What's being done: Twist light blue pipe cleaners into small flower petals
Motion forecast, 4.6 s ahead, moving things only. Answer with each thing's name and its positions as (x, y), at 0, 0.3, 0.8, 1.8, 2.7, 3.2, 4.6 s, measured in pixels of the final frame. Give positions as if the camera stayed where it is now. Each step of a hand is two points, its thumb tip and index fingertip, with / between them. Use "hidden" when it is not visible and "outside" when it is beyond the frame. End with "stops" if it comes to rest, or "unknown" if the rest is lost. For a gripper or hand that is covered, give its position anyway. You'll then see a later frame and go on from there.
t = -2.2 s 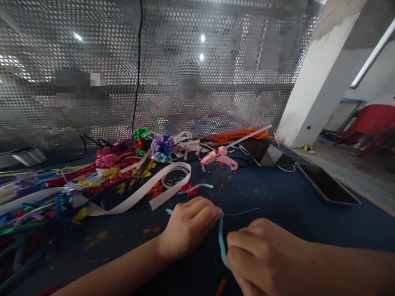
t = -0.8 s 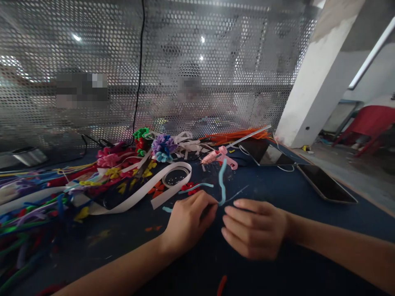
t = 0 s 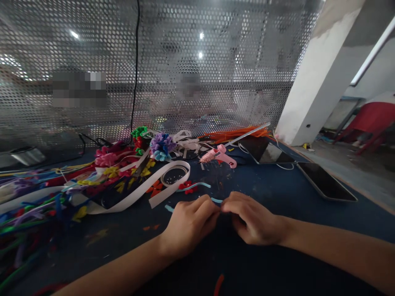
long light blue pipe cleaner: (217, 201) (224, 216) (235, 215) (222, 210) (225, 209) (225, 208) (222, 215)
right hand: (235, 216)/(222, 215) (236, 222)/(230, 227) (226, 220)/(228, 216) (229, 215)/(222, 216) (225, 219)/(225, 215) (227, 217)/(223, 214) (231, 219)/(228, 220)

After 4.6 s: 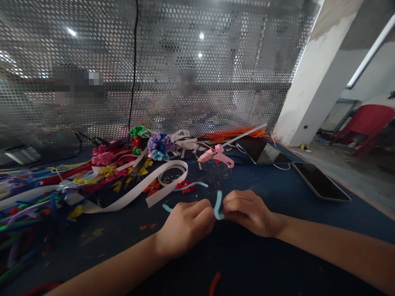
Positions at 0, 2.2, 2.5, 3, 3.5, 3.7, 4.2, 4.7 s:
long light blue pipe cleaner: (218, 214) (187, 204) (196, 191) (208, 192) (188, 210) (182, 199) (184, 208) (199, 190)
right hand: (227, 218)/(223, 218) (225, 186)/(218, 187) (232, 177)/(225, 177) (248, 176)/(238, 176) (229, 190)/(220, 192) (223, 183)/(215, 184) (220, 196)/(214, 195) (230, 191)/(227, 187)

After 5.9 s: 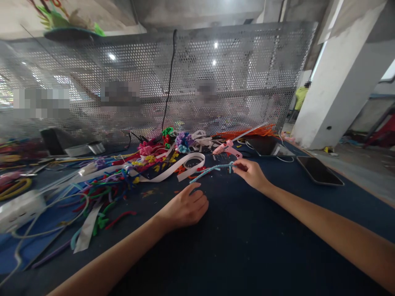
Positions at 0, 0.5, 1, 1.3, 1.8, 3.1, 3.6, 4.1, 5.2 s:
long light blue pipe cleaner: (212, 169) (213, 169) (211, 168) (213, 170) (211, 170) (203, 168) (204, 161) (201, 173) (213, 158)
right hand: (234, 169)/(232, 167) (234, 169)/(232, 167) (233, 168)/(231, 166) (234, 170)/(232, 168) (233, 170)/(231, 168) (228, 163)/(225, 164) (227, 158)/(224, 159) (229, 170)/(222, 168) (216, 166)/(213, 161)

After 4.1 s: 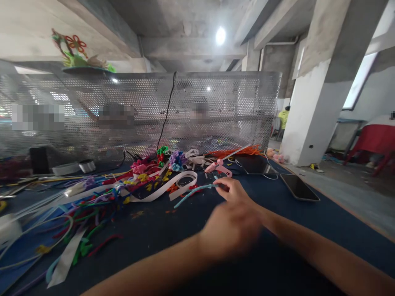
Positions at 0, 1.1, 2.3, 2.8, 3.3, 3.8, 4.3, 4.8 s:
long light blue pipe cleaner: (194, 191) (206, 177) (203, 180) (203, 185) (209, 181) (208, 182) (209, 177) (207, 177)
left hand: (253, 229)/(256, 223) (205, 184)/(208, 183) (203, 187)/(205, 184) (204, 187)/(206, 186) (204, 180)/(205, 181) (204, 180)/(205, 182) (206, 183)/(206, 185) (204, 179)/(205, 180)
right hand: (219, 188)/(213, 186) (208, 184)/(206, 179) (210, 185)/(207, 185) (210, 185)/(209, 187) (208, 183)/(208, 181) (209, 182)/(208, 182) (207, 179)/(213, 181) (210, 182)/(204, 179)

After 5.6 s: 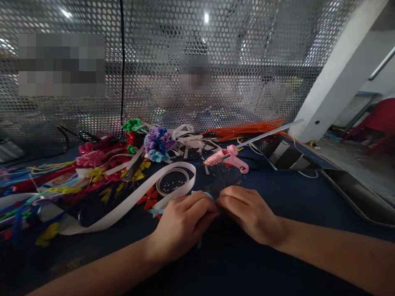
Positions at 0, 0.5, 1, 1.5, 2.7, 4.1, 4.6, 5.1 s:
long light blue pipe cleaner: (211, 198) (221, 200) (218, 194) (221, 191) (217, 210) (218, 197) (220, 214) (218, 219)
left hand: (215, 212)/(214, 216) (208, 201)/(212, 200) (205, 196)/(207, 194) (211, 207)/(211, 207) (209, 207)/(214, 208) (212, 204)/(211, 205) (209, 224)/(205, 222) (207, 227)/(201, 228)
right hand: (223, 207)/(216, 210) (219, 202)/(218, 201) (220, 199)/(214, 198) (217, 198)/(226, 198) (219, 210)/(220, 210) (229, 219)/(228, 218) unknown

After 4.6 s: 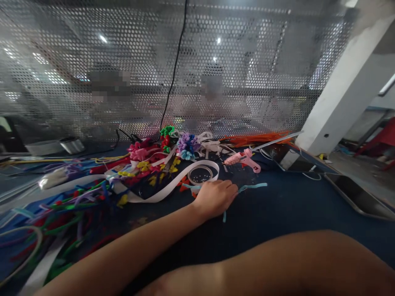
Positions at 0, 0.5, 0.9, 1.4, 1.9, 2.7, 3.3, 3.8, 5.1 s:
long light blue pipe cleaner: (243, 188) (242, 191) (244, 190) (244, 191) (242, 184) (239, 173) (244, 189) stops
left hand: (236, 194)/(232, 194) (235, 196)/(230, 197) (236, 196)/(231, 197) (236, 197)/(230, 198) (233, 194)/(233, 193) (236, 184)/(237, 184) (244, 190)/(239, 193) (244, 190)/(239, 193) (244, 188)/(242, 191)

